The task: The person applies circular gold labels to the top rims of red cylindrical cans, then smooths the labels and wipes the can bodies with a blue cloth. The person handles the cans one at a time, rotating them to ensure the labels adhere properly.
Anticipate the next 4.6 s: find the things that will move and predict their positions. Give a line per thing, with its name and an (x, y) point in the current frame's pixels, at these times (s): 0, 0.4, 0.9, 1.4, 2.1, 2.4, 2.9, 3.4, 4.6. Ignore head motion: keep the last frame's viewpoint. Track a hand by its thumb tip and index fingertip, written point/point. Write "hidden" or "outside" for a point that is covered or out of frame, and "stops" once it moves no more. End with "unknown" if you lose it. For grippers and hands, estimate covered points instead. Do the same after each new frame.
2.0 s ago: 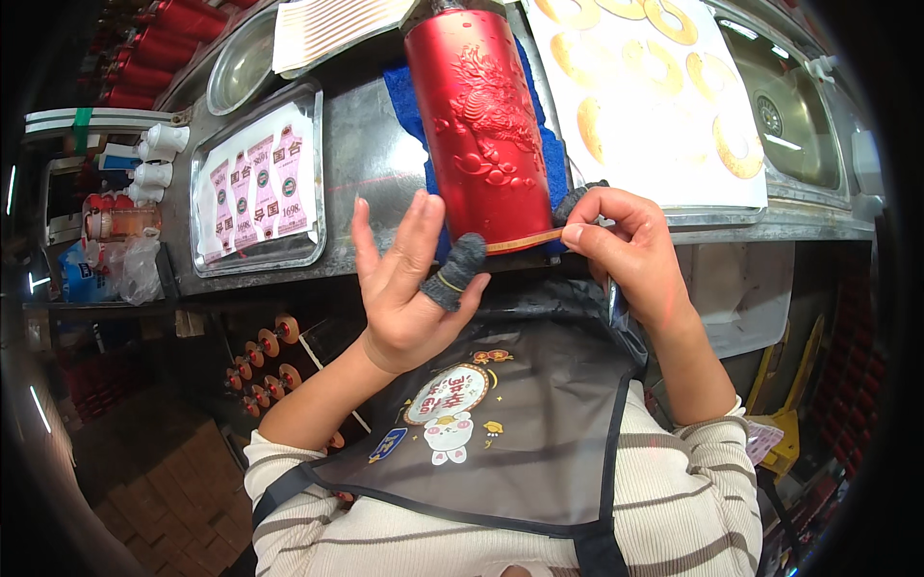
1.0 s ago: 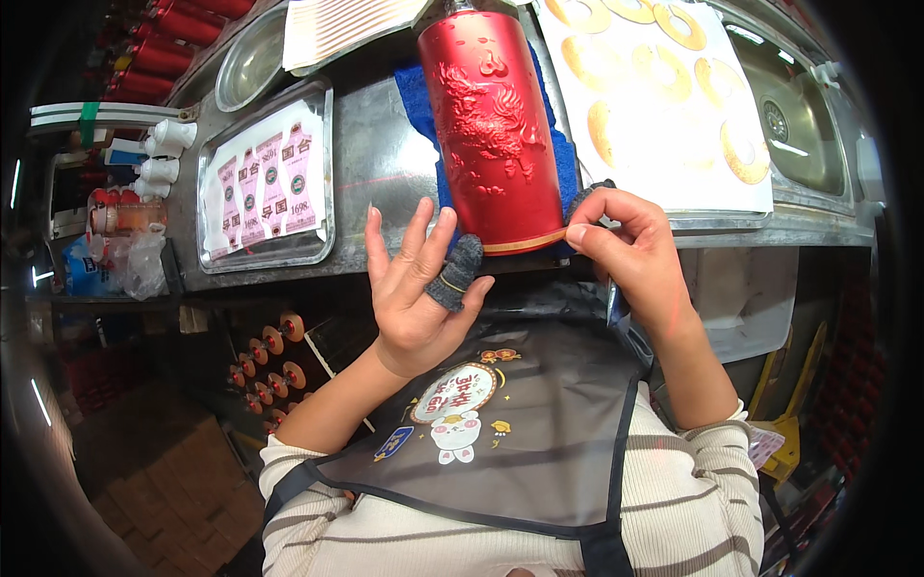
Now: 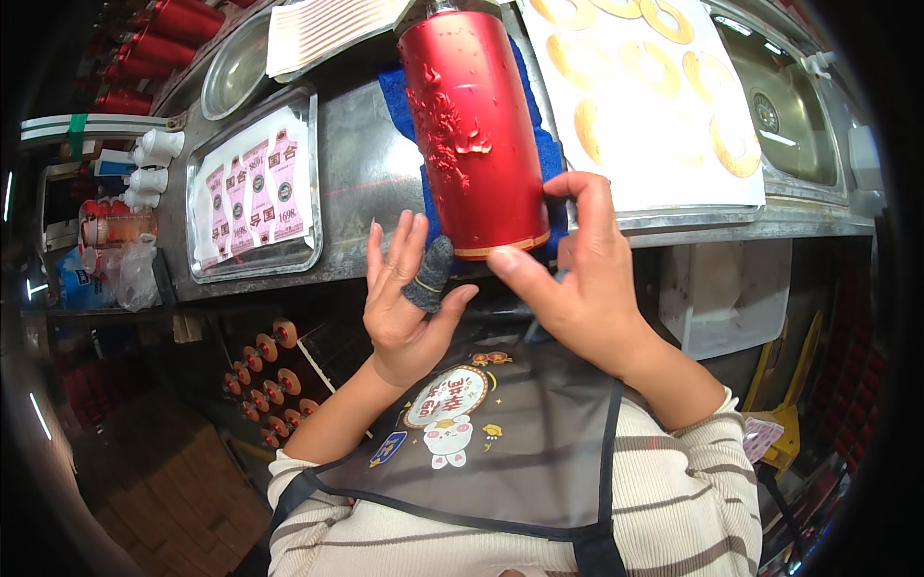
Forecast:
red bottle with embossed dragon: (474, 133) (474, 128) (467, 132) (464, 132) (448, 132) (443, 134) (441, 116) (434, 101) (484, 113)
thin gold strip label: (502, 248) (513, 245) (512, 247) (517, 244) (484, 248) (484, 245) hidden hidden (512, 199)
dark blue scraper card: hidden hidden hidden hidden (543, 317) (522, 319) (558, 296) hidden hidden
left hand: (468, 288)/(447, 245) (475, 284)/(461, 242) (460, 291)/(452, 250) (464, 287)/(462, 251) (446, 285)/(456, 250) (442, 281)/(445, 256) (498, 261)/(486, 240) (508, 228)/(504, 205) outside/(437, 5)
right hand: (507, 248)/(553, 195) (484, 249)/(548, 186) (473, 251)/(541, 178) (490, 245)/(541, 180) (519, 232)/(528, 185) (498, 234)/(519, 183) (549, 222)/(541, 184) (522, 277)/(514, 253) (514, 209)/(525, 106)

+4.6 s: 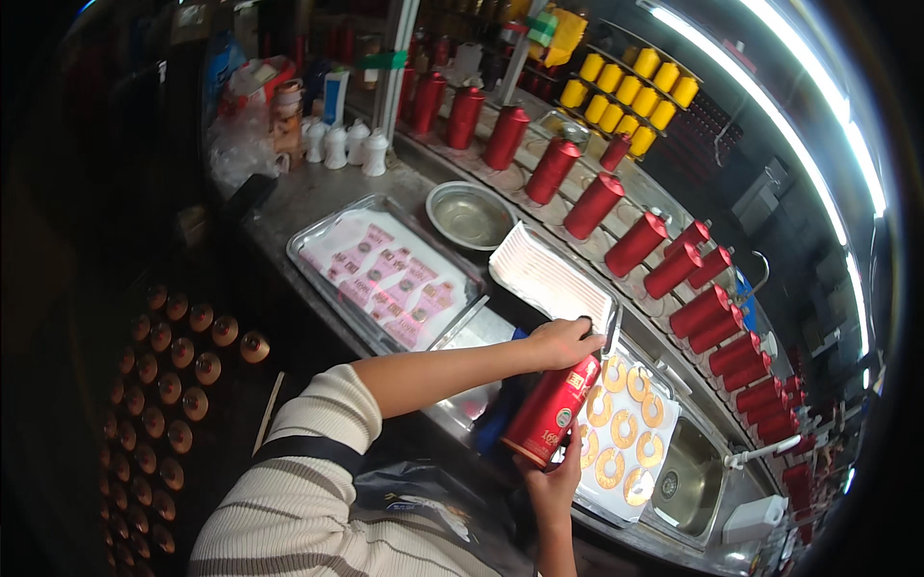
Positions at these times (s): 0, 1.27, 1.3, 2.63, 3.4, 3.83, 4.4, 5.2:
red bottle with embossed dragon: (554, 407) (113, 515) (114, 525) hidden hidden hidden hidden hidden
red cylindrical bottle: hidden hidden hidden (527, 108) (514, 126) (431, 188) (389, 236) (420, 232)
gold ring label: hidden hidden hidden (628, 351) (628, 351) (628, 351) (597, 344) (537, 324)
dark blue scraper card: hidden hidden hidden hidden (576, 400) (521, 359) (609, 378) (555, 367)
left hand: (605, 338)/(584, 338) (88, 497)/(83, 503) (88, 507)/(83, 514) (336, 194)/(332, 186) (518, 128)/(500, 99) (408, 236)/(397, 185) (361, 271)/(354, 206) (384, 265)/(378, 212)
right hand: (522, 458)/(575, 419) (420, 354)/(413, 309) (414, 354)/(406, 309) (506, 393)/(507, 349) (558, 365)/(558, 347) (513, 324)/(517, 311) (611, 348)/(633, 350) (550, 316)/(554, 312)

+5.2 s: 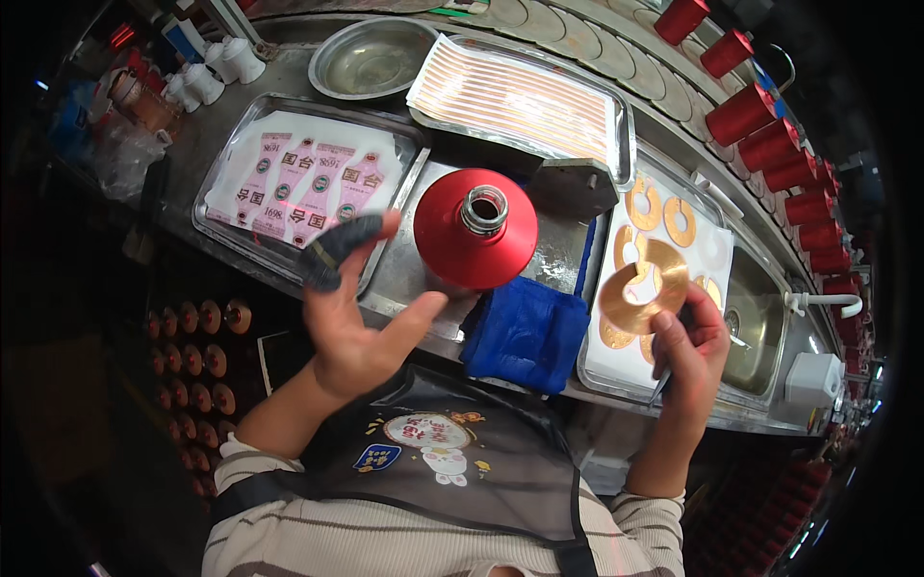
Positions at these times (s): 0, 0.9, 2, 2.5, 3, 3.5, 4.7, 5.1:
red cylindrical bottle: (474, 234) (453, 209) (468, 218) (468, 219) (474, 220) (469, 225) stops
gold ring label: (645, 288) (478, 207) (486, 219) (483, 221) (491, 223) (482, 223) (490, 218) (478, 214)
dark blue scraper card: (661, 384) (546, 253) (522, 310) (526, 311) (534, 309) (521, 314) (526, 319) (539, 300)
left hand: (440, 312)/(394, 232) (429, 247)/(382, 192) (449, 245)/(443, 164) (453, 252)/(438, 162) (464, 260)/(445, 164) (463, 259)/(443, 167) (487, 311)/(467, 264) (497, 292)/(439, 219)
right hand: (665, 309)/(667, 280) (525, 181)/(526, 111) (505, 233)/(544, 153) (511, 234)/(542, 152) (518, 231)/(542, 151) (512, 228)/(545, 152) (504, 234)/(545, 147) (509, 219)/(519, 149)

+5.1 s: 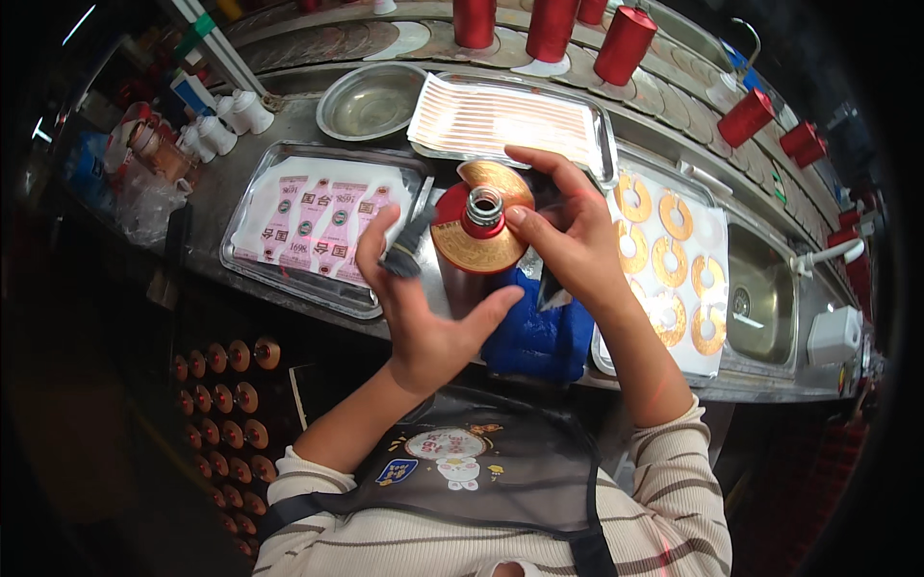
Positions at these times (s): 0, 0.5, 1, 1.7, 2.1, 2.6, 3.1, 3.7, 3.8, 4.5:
red cylindrical bottle: (478, 235) (475, 244) (468, 251) (471, 248) (473, 248) (470, 247) (475, 246) (480, 239) (482, 244) (496, 228)
gold ring label: (484, 221) (480, 239) (473, 246) (472, 247) (472, 247) (470, 245) (475, 245) (483, 236) (484, 241) (503, 218)
dark blue scraper card: (550, 288) (552, 308) (545, 314) (536, 326) (544, 325) (547, 311) (550, 298) (564, 199) (558, 222) (522, 284)
left hand: (510, 288)/(448, 219) (498, 299)/(467, 199) (488, 305)/(462, 198) (475, 264)/(475, 194) (483, 276)/(476, 199) (479, 274)/(473, 204) (482, 283)/(471, 200) (490, 280)/(473, 198) (489, 281)/(473, 198) (526, 266)/(479, 190)
right hand: (510, 216)/(510, 157) (509, 240)/(519, 162) (510, 256)/(525, 170) (498, 257)/(502, 207) (499, 258)/(499, 207) (501, 236)/(494, 208) (542, 288)/(557, 249) (546, 190)/(555, 174) (549, 198)/(559, 177) (532, 291)/(520, 279)

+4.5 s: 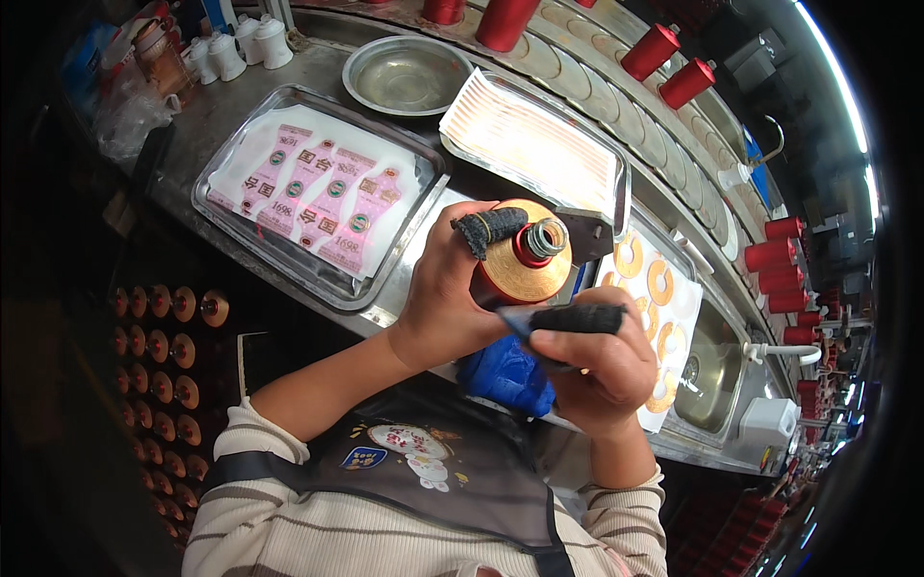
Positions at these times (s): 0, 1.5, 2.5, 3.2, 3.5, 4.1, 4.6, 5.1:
red cylindrical bottle: (517, 260) (512, 257) (516, 267) (503, 287) (503, 300) (499, 277) (500, 270) (489, 240)
gold ring label: (527, 251) (524, 254) (524, 261) (513, 283) (517, 299) (509, 273) (513, 260) (502, 202)
dark blue scraper card: (537, 329) (566, 298) (502, 328) (592, 292) (549, 209) (584, 225) (519, 364) (551, 366)
left hand: (530, 302)/(516, 218) (525, 324)/(495, 201) (520, 320)/(493, 237) (518, 339)/(499, 241) (479, 355)/(508, 262) (493, 336)/(505, 235) (504, 314)/(493, 243) (514, 295)/(473, 192)
right hand: (540, 335)/(543, 327) (538, 309)/(559, 290) (503, 351)/(496, 326) (574, 275)/(588, 264) (519, 216)/(534, 198) (558, 231)/(573, 218) (510, 360)/(508, 351) (536, 376)/(554, 350)

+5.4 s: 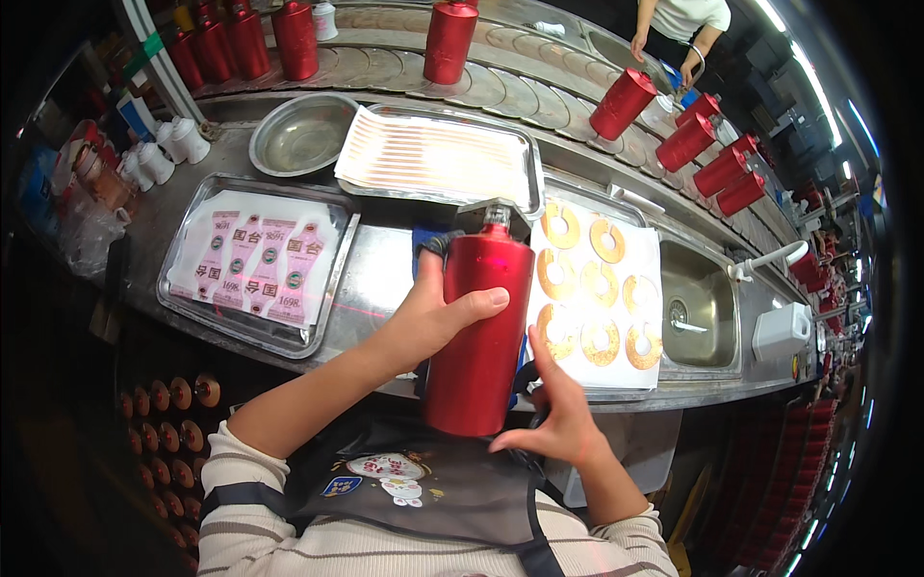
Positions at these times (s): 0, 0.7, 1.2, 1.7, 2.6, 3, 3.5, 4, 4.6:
red cylindrical bottle: (479, 332) (493, 318) (507, 314) (510, 322) (490, 320) stops
pink printed label: (297, 271) (297, 271) (297, 271) (300, 271) (320, 243) (470, 376) (495, 318) stops
left hand: (504, 292)/(462, 246) (520, 285)/(469, 236) (230, 244)/(218, 237) (317, 237)/(311, 209) (312, 241)/(313, 216) (446, 365)/(462, 313) (507, 256)/(489, 244) (483, 383)/(495, 316) (491, 387)/(509, 310)
right hand: (501, 418)/(527, 335) (494, 390)/(533, 315) (506, 392)/(544, 314) (503, 398)/(549, 321) (501, 400)/(528, 322) (504, 392)/(525, 315) (476, 374)/(490, 310) (490, 376)/(505, 298) (494, 361)/(509, 276)

